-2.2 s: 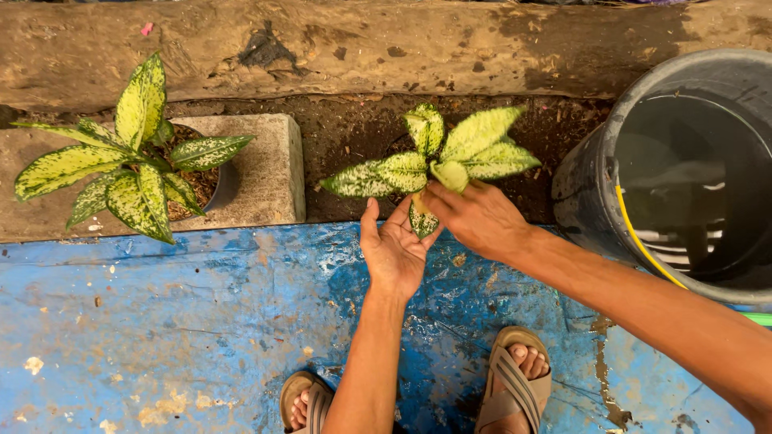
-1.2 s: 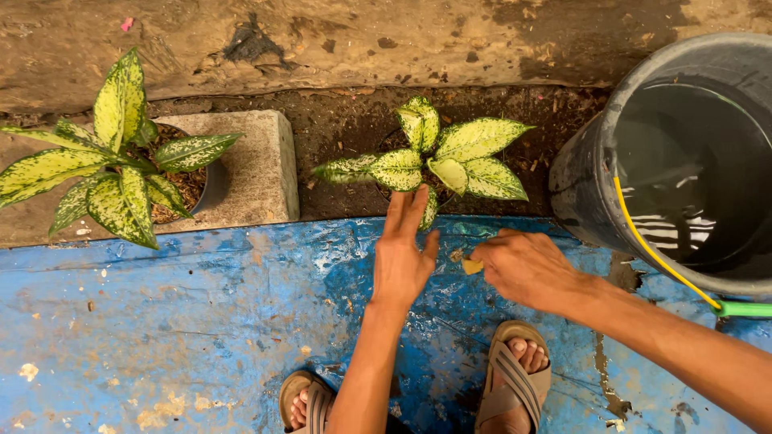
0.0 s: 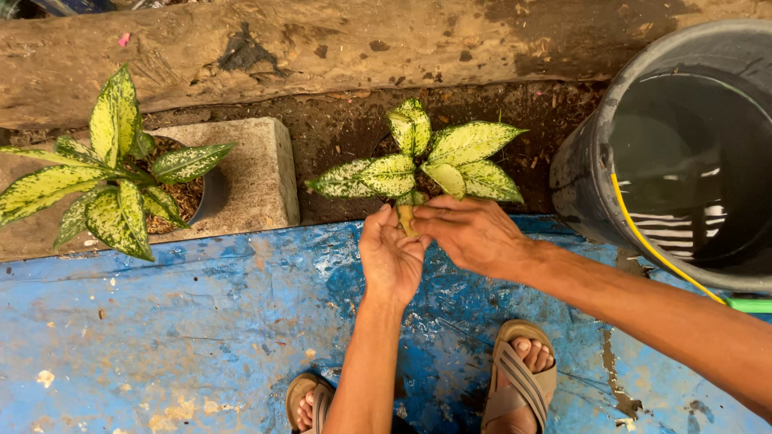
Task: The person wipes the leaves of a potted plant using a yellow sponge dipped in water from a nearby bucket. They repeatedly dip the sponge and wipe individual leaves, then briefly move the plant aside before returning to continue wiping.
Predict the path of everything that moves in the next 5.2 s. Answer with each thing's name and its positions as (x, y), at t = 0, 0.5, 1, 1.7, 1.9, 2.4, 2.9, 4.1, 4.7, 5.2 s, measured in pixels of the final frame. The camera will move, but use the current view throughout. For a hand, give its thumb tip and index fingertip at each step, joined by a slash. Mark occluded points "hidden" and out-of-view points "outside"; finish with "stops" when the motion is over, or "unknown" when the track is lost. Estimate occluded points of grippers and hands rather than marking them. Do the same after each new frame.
yellow sponge: (407, 218) (440, 251) (409, 236) (464, 210) (475, 205) (460, 231) (478, 274) (395, 208) (389, 208) (396, 237)
small potted plant with variegated leaves: (419, 164) (419, 164) (419, 164) (419, 164) (419, 164) (413, 151) (402, 167) stops
left hand: (386, 206)/(408, 206) (407, 217)/(410, 199) (391, 213)/(412, 199) (410, 233)/(399, 214) (371, 237)/(372, 215) (344, 173)/(362, 154) (351, 203)/(349, 196) (399, 225)/(396, 186) (339, 217)/(402, 189) (330, 220)/(401, 189)
right hand: (437, 232)/(417, 222) (459, 252)/(446, 235) (433, 254)/(418, 241) (484, 209)/(498, 217) (475, 199)/(491, 186) (471, 229)/(463, 196) (483, 277)/(474, 269) (429, 223)/(397, 196) (434, 238)/(399, 211) (431, 262)/(404, 246)

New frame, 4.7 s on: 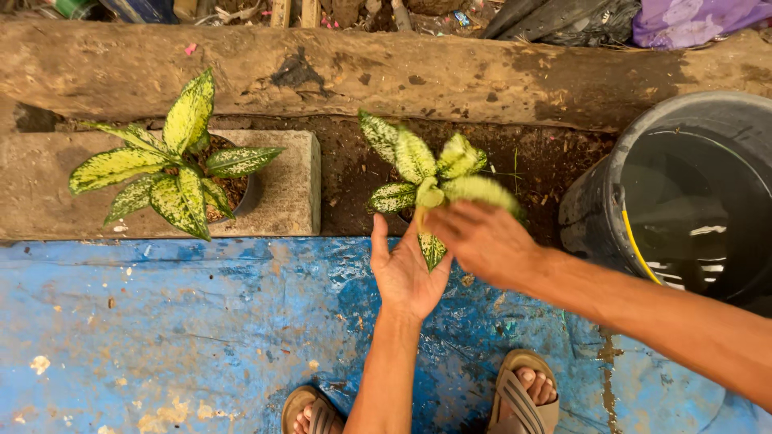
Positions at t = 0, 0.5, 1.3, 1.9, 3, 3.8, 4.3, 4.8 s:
yellow sponge: (421, 218) (426, 244) (483, 280) (425, 218) (426, 266) hidden hidden hidden
small potted plant with variegated leaves: (434, 184) (434, 184) (434, 184) (434, 184) (434, 184) (434, 184) (436, 188) (439, 168)
left hand: (375, 221)/(431, 204) (365, 223)/(432, 203) (460, 244)/(439, 210) (411, 222)/(422, 206) (413, 217)/(428, 209) (419, 238)/(410, 222) (406, 249)/(391, 228) (377, 194)/(378, 172)
right hand: (459, 250)/(430, 222) (456, 270)/(434, 252) (503, 289)/(497, 280) (454, 240)/(433, 211) (451, 285)/(438, 277) (508, 237)/(505, 226) (505, 217)/(477, 177) (478, 237)/(469, 194)

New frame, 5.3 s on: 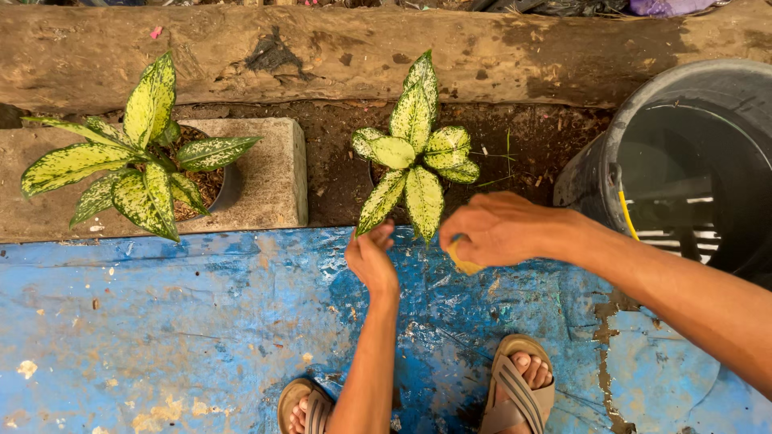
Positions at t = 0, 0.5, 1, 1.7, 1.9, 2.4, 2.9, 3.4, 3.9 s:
yellow sponge: (464, 257) (450, 204) (420, 197) (427, 209) (429, 212) (435, 221) (446, 262) (475, 275) (469, 277)
left hand: (359, 231)/(383, 223) (392, 199)/(410, 190) (422, 198)/(421, 180) (402, 206)/(412, 197) (382, 199)/(401, 187) (379, 204)/(402, 193) (401, 206)/(409, 185) (426, 238)/(406, 197) (420, 248)/(409, 217)
right hand: (467, 248)/(451, 245) (459, 197)/(430, 184) (457, 206)/(435, 190) (453, 216)/(441, 208) (453, 217)/(438, 209) (452, 223)/(438, 223) (462, 259)/(448, 251) (495, 277)/(479, 270) (475, 272)/(465, 261)

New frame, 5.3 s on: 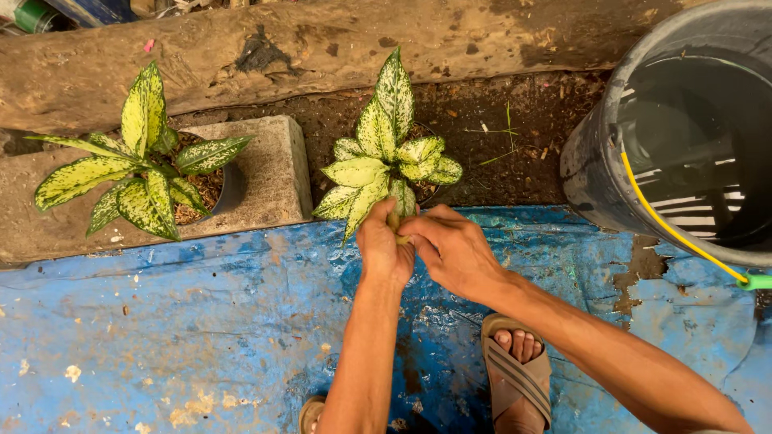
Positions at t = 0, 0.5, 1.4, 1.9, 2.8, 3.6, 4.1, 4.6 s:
yellow sponge: (398, 228) (407, 224) (431, 209) (375, 211) (371, 215) (431, 224) (423, 231) (401, 209)
left hand: (388, 202)/(393, 207) (390, 201)/(397, 193) (353, 226)/(374, 206) (330, 216)/(376, 189) (312, 221)/(378, 186) (409, 229)/(377, 195) (396, 226)/(379, 185) (381, 210)/(376, 186)
right hand: (415, 241)/(403, 231) (429, 230)/(417, 219) (457, 217)/(446, 197) (409, 233)/(379, 211) (402, 235)/(372, 216) (453, 228)/(443, 213) (431, 229)/(429, 211) (410, 215)/(410, 193)

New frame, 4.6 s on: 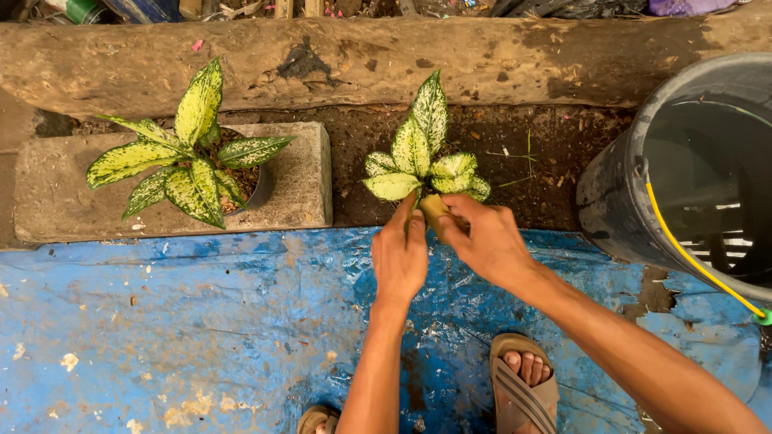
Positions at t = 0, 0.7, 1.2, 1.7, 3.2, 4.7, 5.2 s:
yellow sponge: (435, 211) (422, 189) (418, 185) (405, 221) (481, 210) (600, 277) (624, 217)
small potted plant with variegated leaves: (425, 181) (425, 181) (425, 181) (425, 181) (429, 184) (452, 145) (452, 145)
left hand: (416, 211)/(411, 188) (403, 205)/(421, 197) (403, 197)/(419, 197) (378, 188)/(409, 185) (406, 232)/(409, 232) (459, 195)/(470, 196) (477, 175)/(482, 167)
right hand: (445, 217)/(445, 197) (435, 200)/(434, 183) (433, 203)/(425, 186) (422, 236)/(411, 226) (484, 198)/(468, 146) (597, 292)/(585, 248) (724, 206)/(695, 180)

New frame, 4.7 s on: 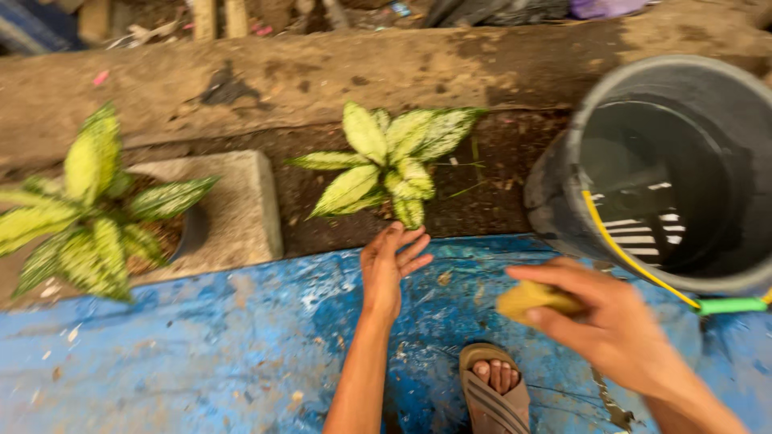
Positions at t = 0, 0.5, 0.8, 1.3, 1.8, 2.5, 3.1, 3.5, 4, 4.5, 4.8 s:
yellow sponge: (534, 303) (548, 242) (556, 205) (417, 199) (425, 243) (439, 192) (417, 180) (413, 187) (402, 200) (390, 214) (383, 222)
left hand: (396, 227)/(408, 224) (411, 205)/(416, 196) (408, 207)/(409, 197) (405, 205)/(411, 203) (395, 191)/(405, 199) (393, 193)/(405, 198) (389, 191)/(399, 189) (392, 209)/(392, 204) (388, 225)/(384, 215) (347, 221)/(385, 205) (343, 215)/(384, 203)
right hand: (533, 319)/(517, 275) (635, 212)/(609, 189) (553, 216)/(528, 197) (423, 207)/(401, 193) (438, 251)/(411, 238) (437, 206)/(442, 189) (409, 195)/(413, 178) (408, 200)/(404, 186) (413, 220)/(413, 218) (408, 230)/(411, 229) (409, 235)/(408, 232)

